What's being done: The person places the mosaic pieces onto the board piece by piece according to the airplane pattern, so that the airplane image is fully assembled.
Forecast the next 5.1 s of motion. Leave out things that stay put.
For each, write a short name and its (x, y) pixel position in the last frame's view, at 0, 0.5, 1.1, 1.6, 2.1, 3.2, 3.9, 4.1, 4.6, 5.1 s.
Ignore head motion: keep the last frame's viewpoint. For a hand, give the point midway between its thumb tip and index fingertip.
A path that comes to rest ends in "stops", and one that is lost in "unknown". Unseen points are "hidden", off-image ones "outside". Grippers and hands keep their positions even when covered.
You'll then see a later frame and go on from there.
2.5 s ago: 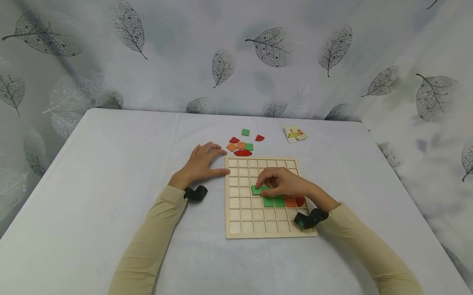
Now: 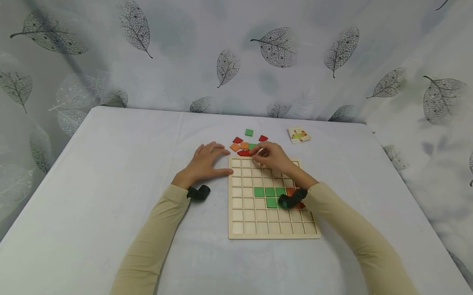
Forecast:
orange square tile: (245, 146) (245, 146) (243, 145) (243, 145) (243, 145) (249, 152) (255, 163) (258, 167) (264, 173) (268, 178)
right hand: (254, 155) (250, 149) (245, 146) (245, 146) (246, 147) (250, 152) (257, 163) (260, 167) (264, 172) (269, 179)

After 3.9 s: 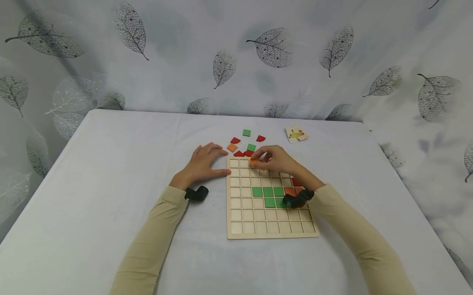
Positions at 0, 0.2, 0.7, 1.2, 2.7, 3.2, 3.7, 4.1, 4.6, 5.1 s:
orange square tile: (253, 163) (255, 167) (261, 172) (266, 178) stops
right hand: (255, 163) (257, 167) (262, 172) (266, 179) (260, 168) (252, 161) (245, 157) (240, 151) (238, 147) (235, 148)

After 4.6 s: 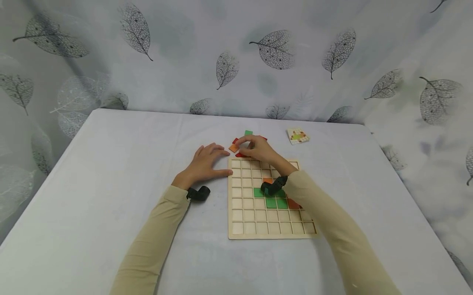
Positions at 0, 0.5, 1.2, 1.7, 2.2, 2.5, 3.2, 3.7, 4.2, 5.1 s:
orange square tile: (234, 147) (234, 149) (235, 149) (235, 149) (236, 147) (237, 147) (244, 149) (246, 154) (251, 161) (260, 176)
right hand: (240, 148) (237, 148) (235, 148) (236, 148) (237, 147) (237, 146) (245, 149) (248, 154) (253, 163) (263, 178)

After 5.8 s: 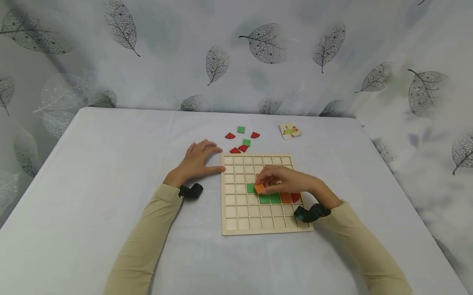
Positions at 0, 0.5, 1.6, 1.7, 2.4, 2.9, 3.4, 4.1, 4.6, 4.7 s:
orange square tile: (260, 188) (264, 202) (266, 211) stops
right hand: (262, 190) (266, 205) (268, 212) (267, 211) (256, 192) (253, 182) (248, 168) (248, 149) stops

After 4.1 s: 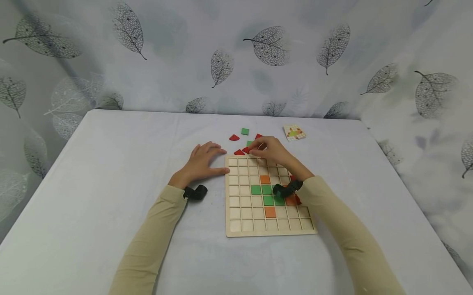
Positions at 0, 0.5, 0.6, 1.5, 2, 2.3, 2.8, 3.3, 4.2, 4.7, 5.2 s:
red quarter-circle tile: (247, 150) (247, 149) (247, 149) (248, 149) (248, 149) (251, 151) (255, 159) (263, 167) (265, 170) stops
right hand: (252, 151) (249, 150) (249, 150) (249, 149) (250, 150) (253, 154) (257, 162) (264, 168) (267, 171) (267, 170) (265, 166)

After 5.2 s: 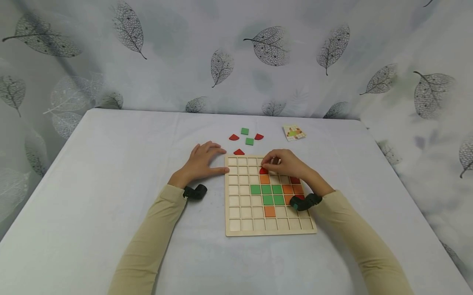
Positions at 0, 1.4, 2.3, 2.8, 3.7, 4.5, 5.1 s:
red quarter-circle tile: (239, 152) (239, 152) (239, 152) (241, 151) (249, 156) (259, 166) (263, 176)
right hand: (265, 166) (244, 155) (243, 149) (245, 147) (254, 152) (263, 163) (267, 172)

